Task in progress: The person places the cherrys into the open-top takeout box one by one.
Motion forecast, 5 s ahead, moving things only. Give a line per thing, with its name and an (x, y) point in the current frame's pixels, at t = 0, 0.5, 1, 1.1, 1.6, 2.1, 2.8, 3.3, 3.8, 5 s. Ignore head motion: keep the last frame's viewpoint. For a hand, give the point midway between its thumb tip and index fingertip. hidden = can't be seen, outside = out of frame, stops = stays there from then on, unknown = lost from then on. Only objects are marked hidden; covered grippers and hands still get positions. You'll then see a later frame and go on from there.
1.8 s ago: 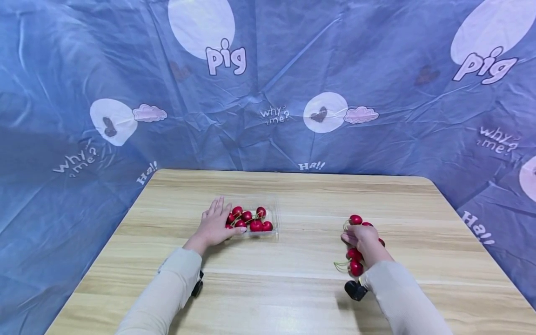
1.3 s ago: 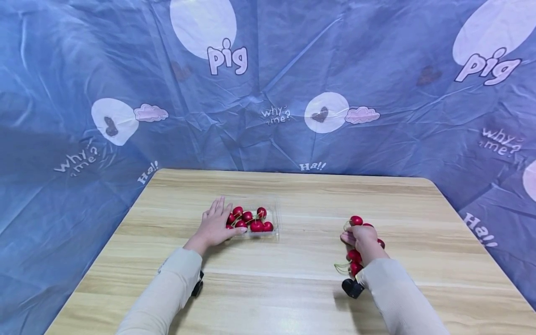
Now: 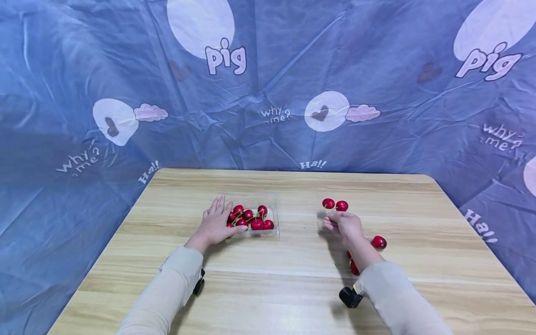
pair of red cherries: (335, 206) (314, 201) (293, 200) (289, 200) (270, 202) (263, 200) (263, 203) (262, 204) (261, 207) (264, 212)
right hand: (335, 214) (314, 212) (293, 212) (289, 212) (271, 214) (263, 212) (263, 212) (262, 214) (264, 216) (296, 216)

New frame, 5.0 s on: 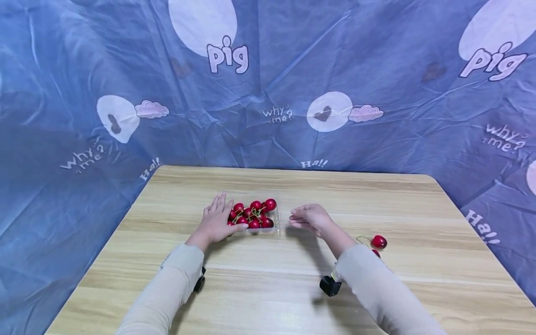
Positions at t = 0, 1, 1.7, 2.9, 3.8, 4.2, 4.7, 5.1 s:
pair of red cherries: (377, 247) (377, 247) (377, 247) (377, 247) (384, 260) (380, 254) (372, 246) (361, 241)
right hand: (297, 215) (329, 216) (357, 218) (377, 232) (384, 240) (383, 235) (378, 225) (369, 219)

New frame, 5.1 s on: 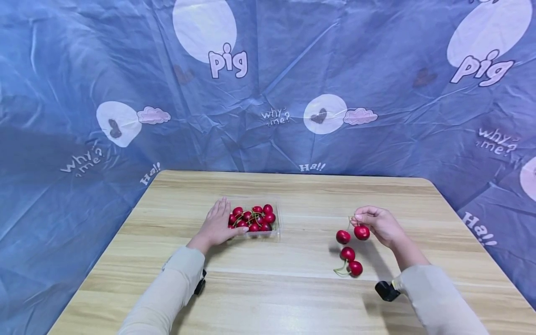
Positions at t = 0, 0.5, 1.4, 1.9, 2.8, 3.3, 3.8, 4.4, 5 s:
pair of red cherries: (353, 234) (340, 230) (305, 220) (283, 218) (264, 218) (260, 222) (256, 224) stops
right hand: (363, 217) (352, 214) (317, 204) (294, 203) (273, 203) (266, 207) (266, 210) (268, 210) (292, 209)

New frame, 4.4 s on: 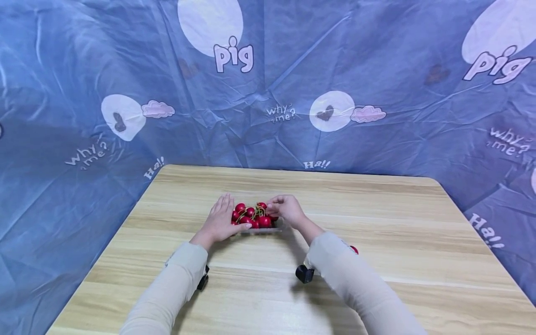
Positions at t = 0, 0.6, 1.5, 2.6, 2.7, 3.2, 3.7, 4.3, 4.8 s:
right hand: (272, 208) (296, 207) (324, 219) (351, 258) (352, 264) (358, 276) (366, 269) (370, 262) (364, 254)

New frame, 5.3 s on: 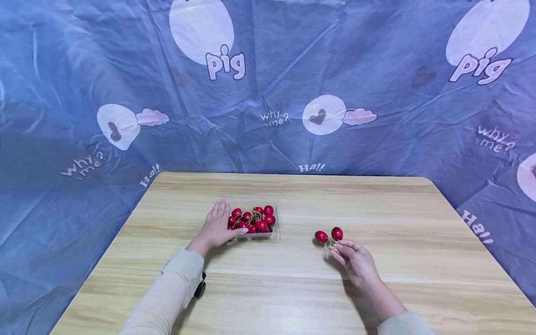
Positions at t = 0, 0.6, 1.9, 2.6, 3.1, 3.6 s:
pair of red cherries: (329, 235) (306, 216) (261, 201) (252, 207) stops
right hand: (344, 247) (321, 227) (274, 209) (264, 210) stops

